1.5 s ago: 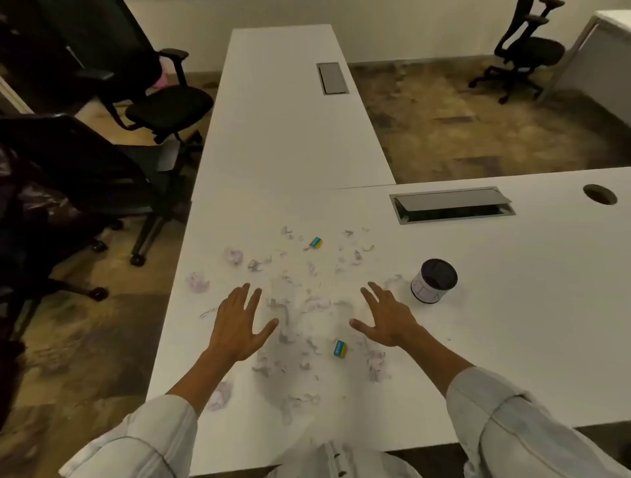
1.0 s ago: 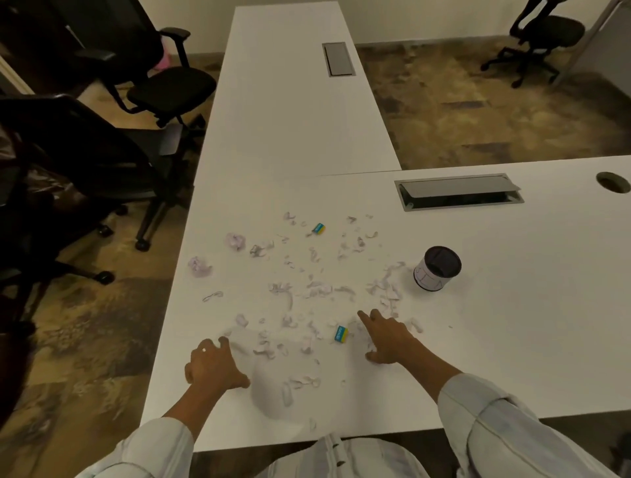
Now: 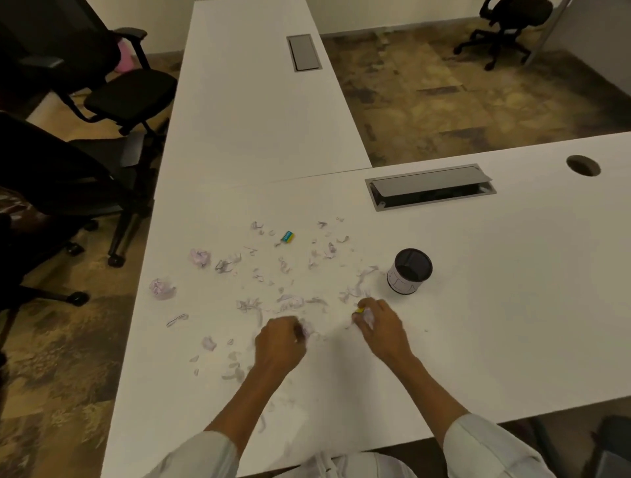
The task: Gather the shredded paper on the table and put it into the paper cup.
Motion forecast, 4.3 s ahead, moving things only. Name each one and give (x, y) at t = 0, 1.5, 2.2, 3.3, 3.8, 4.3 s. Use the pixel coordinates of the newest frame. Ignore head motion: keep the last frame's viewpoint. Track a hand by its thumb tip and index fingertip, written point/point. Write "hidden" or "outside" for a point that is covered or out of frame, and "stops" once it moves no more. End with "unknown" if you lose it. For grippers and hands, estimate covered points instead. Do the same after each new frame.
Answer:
blue and yellow wrapper: (360, 310) (402, 265) (402, 265) (402, 265) hidden hidden
crumpled paper ball: (370, 318) (414, 273) (414, 273) hidden hidden hidden
bunch of shredded paper: (283, 306) (283, 306) (273, 331) (410, 265) (416, 259) (411, 265)
left hand: (306, 332)/(299, 340) (268, 379)/(225, 339) (281, 369)/(263, 322) (378, 269)/(378, 267) (417, 266)/(413, 238) (368, 277)/(359, 253)
right hand: (356, 314)/(359, 308) (357, 318)/(371, 297) (266, 339)/(274, 299) (417, 258)/(416, 254) (423, 248)/(424, 246) (422, 261)/(415, 249)

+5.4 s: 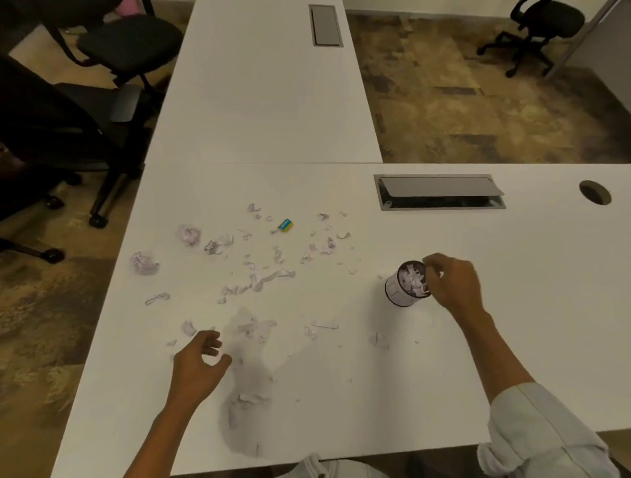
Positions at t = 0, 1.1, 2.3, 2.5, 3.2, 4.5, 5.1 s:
bunch of shredded paper: (256, 283) (256, 283) (256, 283) (256, 283) (256, 283) (257, 334) (240, 358)
left hand: (229, 359)/(220, 339) (259, 411)/(233, 372) (212, 384)/(150, 353) (207, 382)/(149, 348) (188, 311)/(137, 292) (257, 390)/(216, 321) (250, 385)/(217, 321)
right hand: (434, 269)/(425, 263) (350, 368)/(360, 346) (262, 357)/(275, 332) (289, 338)/(299, 316) (326, 258)/(343, 239) (258, 366)/(271, 297) (248, 383)/(225, 322)

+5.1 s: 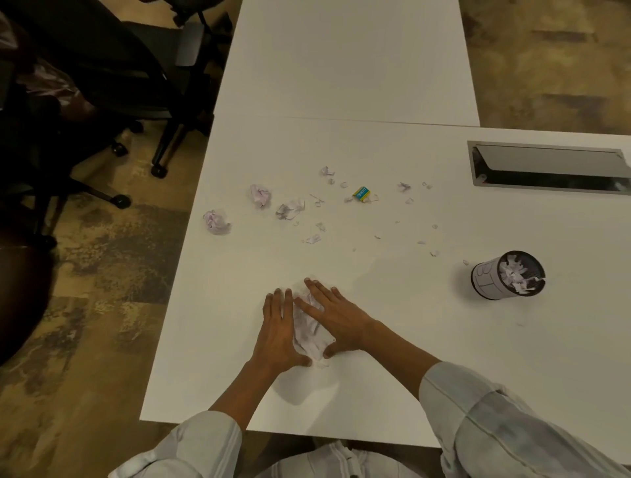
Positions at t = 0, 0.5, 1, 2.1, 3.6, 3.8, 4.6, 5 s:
bunch of shredded paper: (311, 330) (311, 340) (356, 307) (522, 270) hidden (525, 271) stops
left hand: (322, 359)/(289, 291) (309, 351)/(311, 325) (354, 311)/(361, 300) (533, 288)/(532, 236) (509, 281)/(506, 252) (493, 274)/(493, 256) (447, 297)/(450, 285) (392, 318)/(395, 306)
right hand: (319, 356)/(298, 292) (329, 361)/(312, 346) (367, 318)/(358, 315) (535, 283)/(540, 257) (509, 275)/(508, 270) (534, 266)/(540, 263) (529, 326)/(524, 315) (547, 296)/(551, 288)

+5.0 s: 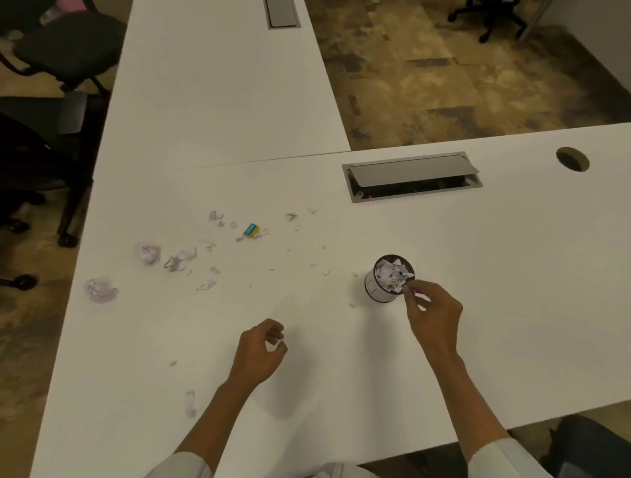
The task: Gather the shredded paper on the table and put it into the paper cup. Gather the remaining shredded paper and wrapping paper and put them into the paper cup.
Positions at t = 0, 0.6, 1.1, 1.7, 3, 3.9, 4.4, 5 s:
blue and yellow wrapper: (252, 231) (252, 231) (252, 231) (252, 231) (252, 231) (265, 307) (272, 316) (272, 316)
crumpled paper ball: (101, 290) (101, 290) (101, 290) (101, 290) (134, 249) (193, 307) (228, 341) (228, 341)
crumpled paper ball: (149, 253) (149, 253) (149, 253) (149, 253) (156, 248) (208, 293) (237, 319) (237, 319)
bunch of shredded paper: (177, 261) (177, 261) (177, 261) (177, 261) (182, 261) (252, 329) stops
left hand: (283, 347)/(284, 334) (229, 423)/(172, 390) (241, 411)/(204, 369) (225, 367)/(182, 355) (185, 259)/(140, 237) (250, 321)/(238, 295) (230, 358)/(181, 329) (219, 308)/(182, 288)
right hand: (408, 292)/(408, 285) (356, 322)/(355, 307) (309, 330)/(303, 317) (307, 302)/(319, 272) (224, 227)/(240, 213) (252, 319)/(248, 303) (263, 243)/(262, 231) (246, 224)/(240, 218)

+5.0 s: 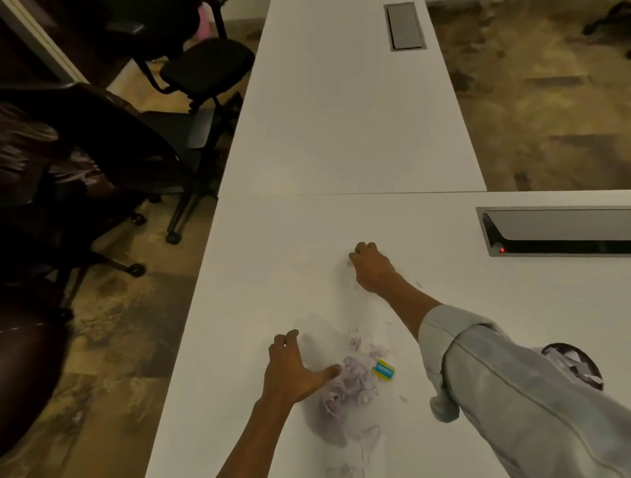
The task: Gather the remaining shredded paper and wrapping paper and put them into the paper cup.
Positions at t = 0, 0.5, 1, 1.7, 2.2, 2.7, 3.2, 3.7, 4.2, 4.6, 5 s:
bunch of shredded paper: (359, 387) (359, 387) (359, 387) (359, 387) (359, 387) (359, 387) (355, 403) (363, 409) (363, 409) (363, 409) (356, 402)
left hand: (340, 366)/(296, 329) (362, 310)/(336, 274) (375, 341)/(355, 312) (338, 421)/(312, 348) (331, 446)/(305, 382) outside/(318, 446) (317, 438)/(303, 423) (364, 443)/(323, 387) (434, 366)/(399, 313) (438, 352)/(434, 309) (408, 403)/(401, 358)
right hand: (365, 265)/(356, 257) (392, 358)/(378, 337) (388, 343)/(401, 320) (439, 339)/(436, 324) (409, 396)/(406, 360) (384, 428)/(389, 392) (350, 463)/(376, 429) (461, 439)/(479, 417) (395, 405)/(398, 375) (449, 387)/(451, 361) (414, 411)/(421, 384)

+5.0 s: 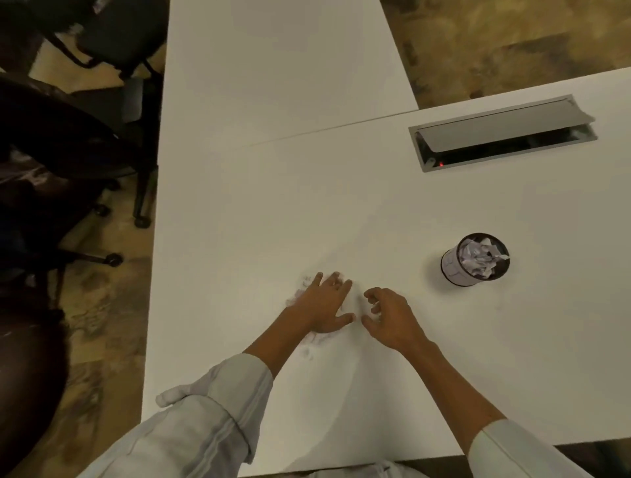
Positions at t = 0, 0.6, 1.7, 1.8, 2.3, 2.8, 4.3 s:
blue and yellow wrapper: (329, 302) (326, 300) (374, 290) (418, 278) (459, 273) (502, 267) (502, 267)
crumpled paper ball: hidden (297, 328) (315, 289) (337, 278) (437, 255) (462, 242) hidden
crumpled paper ball: hidden (300, 305) (357, 286) (396, 270) (480, 249) (490, 252) hidden
bunch of shredded paper: (308, 320) (310, 317) (352, 283) (392, 266) (462, 254) (477, 255) (469, 256)
left hand: (354, 312)/(347, 278) (315, 374)/(272, 303) (316, 293)/(311, 302) (344, 282)/(335, 278) (454, 266)/(437, 256) (475, 254)/(461, 240) (371, 315)/(356, 298)
right hand: (360, 318)/(366, 296) (320, 334)/(321, 271) (358, 287)/(349, 283) (396, 274)/(390, 265) (473, 250)/(475, 239) (517, 260)/(524, 228) (495, 309)/(489, 291)

